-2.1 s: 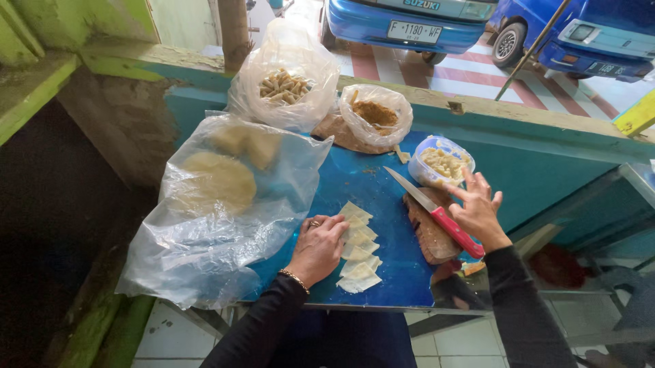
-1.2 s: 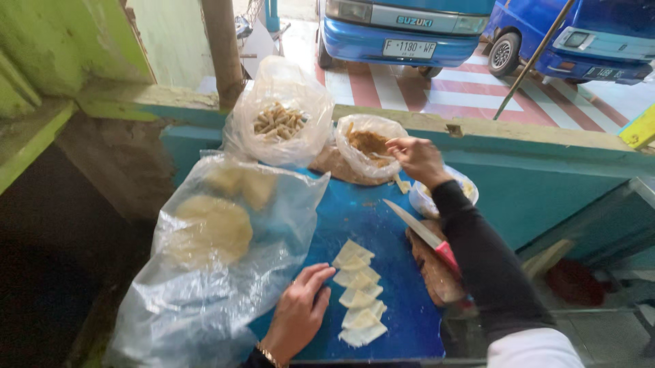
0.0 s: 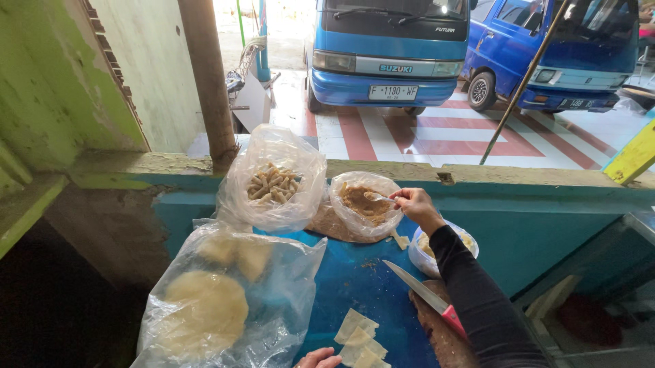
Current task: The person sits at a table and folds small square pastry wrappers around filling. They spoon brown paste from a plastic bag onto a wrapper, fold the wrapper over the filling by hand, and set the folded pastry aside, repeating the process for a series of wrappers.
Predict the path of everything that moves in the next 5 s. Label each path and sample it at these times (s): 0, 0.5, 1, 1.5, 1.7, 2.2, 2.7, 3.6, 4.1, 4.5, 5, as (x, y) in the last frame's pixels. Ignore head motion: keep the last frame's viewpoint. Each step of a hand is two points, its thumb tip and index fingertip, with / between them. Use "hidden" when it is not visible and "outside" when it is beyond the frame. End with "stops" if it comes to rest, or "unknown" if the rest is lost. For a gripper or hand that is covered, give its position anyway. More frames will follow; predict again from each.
small white plastic spoon: (380, 197) (405, 269) outside outside outside outside outside (375, 205) (371, 219) stops
left hand: (341, 359)/(348, 344) outside/(338, 360) outside/(358, 367) outside/(367, 358) outside/(367, 356) outside outside outside outside outside outside
right hand: (396, 198)/(389, 196) (432, 268)/(420, 268) outside outside outside outside outside (380, 198)/(378, 191) outside outside outside

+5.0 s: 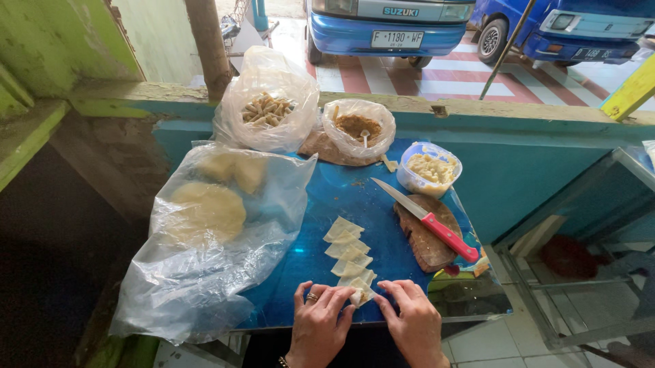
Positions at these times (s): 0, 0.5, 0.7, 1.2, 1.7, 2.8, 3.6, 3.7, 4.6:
left hand: (351, 309)/(352, 291) (355, 308)/(356, 298) (356, 306)/(358, 298) (352, 304)/(350, 301) (352, 301)/(349, 299) (355, 298)/(352, 296) (356, 291)/(354, 292) (356, 290)/(353, 289) (362, 286)/(355, 284)
right hand: (377, 297)/(382, 286) (378, 295)/(380, 288) (376, 296)/(380, 292) (377, 297)/(381, 290) (377, 294)/(381, 293) (374, 296)/(371, 288) (365, 297)/(366, 290) stops

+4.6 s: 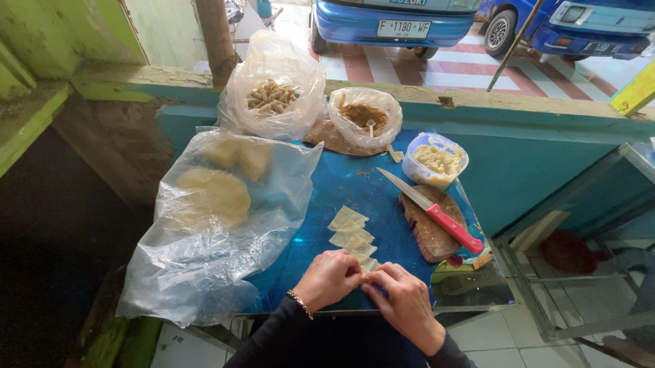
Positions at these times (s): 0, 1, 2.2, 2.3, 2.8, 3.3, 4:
square pastry wrapper: (362, 278) (362, 272) (357, 266) stops
left hand: (363, 277)/(356, 275) (359, 268)/(355, 267) (358, 273)/(352, 261) (354, 274)/(352, 260) (356, 266)/(353, 263) (352, 284)/(346, 269) (359, 263)/(356, 259)
right hand: (366, 288)/(370, 281) (365, 276)/(368, 272) (364, 276)/(365, 270) (365, 271)/(366, 267) (367, 270)/(368, 266) (366, 268)/(367, 260) (369, 267)/(366, 257)

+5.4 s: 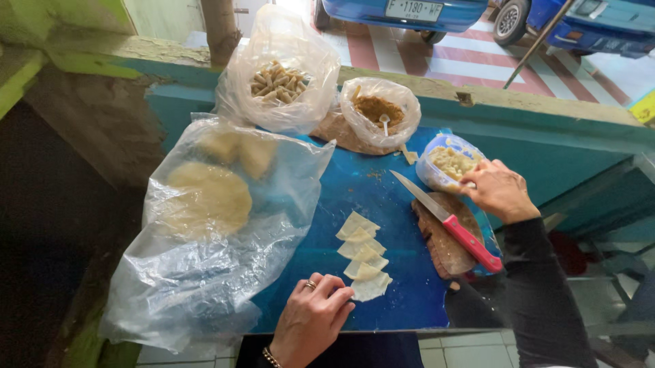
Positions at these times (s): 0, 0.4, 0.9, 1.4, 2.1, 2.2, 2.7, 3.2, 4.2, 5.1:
small white plastic spoon: (385, 123) (385, 123) (385, 123) (385, 123) (385, 123) (385, 123) hidden hidden (394, 121) (380, 272)
left hand: (351, 305)/(347, 296) (351, 303)/(347, 297) (352, 302)/(349, 293) (362, 293)/(359, 272) (357, 298)/(357, 281) (356, 300)/(356, 284) (357, 307)/(358, 297) (353, 310)/(358, 301) (354, 304)/(352, 293) (367, 267)/(361, 249)
right hand: (464, 191)/(462, 186) (474, 186)/(465, 181) (480, 185)/(468, 177) (395, 278)/(361, 259) (403, 114)/(400, 109) (388, 118)/(392, 116) (383, 123)/(393, 117) (372, 123)/(382, 124) (407, 120)/(402, 122) (393, 266)/(386, 262)

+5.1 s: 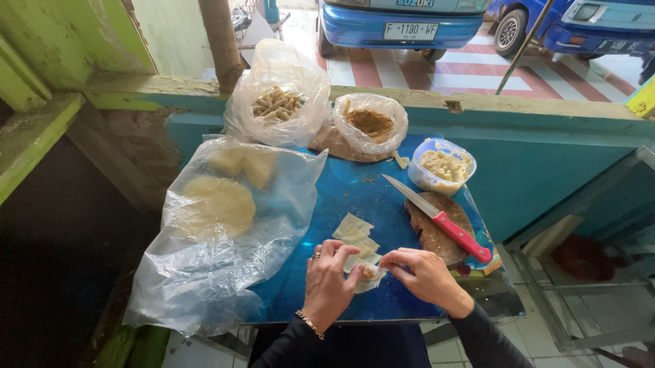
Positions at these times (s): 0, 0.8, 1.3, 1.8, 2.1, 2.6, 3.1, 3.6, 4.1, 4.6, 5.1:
small white plastic spoon: (372, 270) (378, 267) (377, 268) (397, 157) (377, 127) (371, 130) stops
square pastry wrapper: (368, 278) (368, 278) (368, 278) (368, 278) (368, 278) (364, 275) (366, 276) (368, 277) (363, 271) stops
left hand: (362, 268)/(356, 251) (356, 278)/(354, 262) (349, 291)/(357, 283) (344, 291)/(340, 285) (350, 289)/(347, 284) (349, 281)/(345, 280) (357, 285)/(354, 277) (360, 289)/(361, 281) (358, 273)/(357, 272) stops
right hand: (389, 267)/(383, 263) (393, 267)/(386, 263) (394, 267)/(387, 263) (416, 161)/(408, 157) (384, 125)/(381, 117) (383, 269)/(388, 263) (378, 271)/(381, 267) (381, 281)/(376, 265) (367, 276)/(368, 269) (369, 267)/(368, 259) (369, 269)/(371, 264)

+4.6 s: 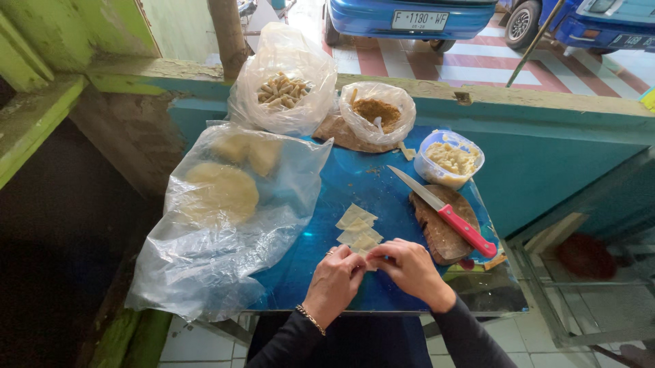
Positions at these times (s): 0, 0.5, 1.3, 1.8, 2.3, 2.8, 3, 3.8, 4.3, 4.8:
square pastry wrapper: (366, 265) (366, 262) (365, 258) (363, 254) (363, 248) (359, 246) (361, 243) hidden hidden hidden
left hand: (364, 268)/(361, 267) (363, 267)/(361, 264) (362, 260)/(358, 259) (358, 255)/(356, 255) (358, 251)/(354, 251) (357, 249)/(354, 246) (357, 240)/(354, 240) (343, 248)/(338, 247) (355, 258)/(347, 257) (353, 256)/(346, 252)
right hand: (372, 262)/(370, 255) (372, 265)/(374, 260) (372, 259)/(372, 255) (370, 257)/(371, 253) (370, 253)/(369, 248) (371, 249)/(366, 242) (368, 250)/(365, 238) (340, 86)/(332, 65) (468, 147)/(460, 140) (473, 176)/(465, 171)

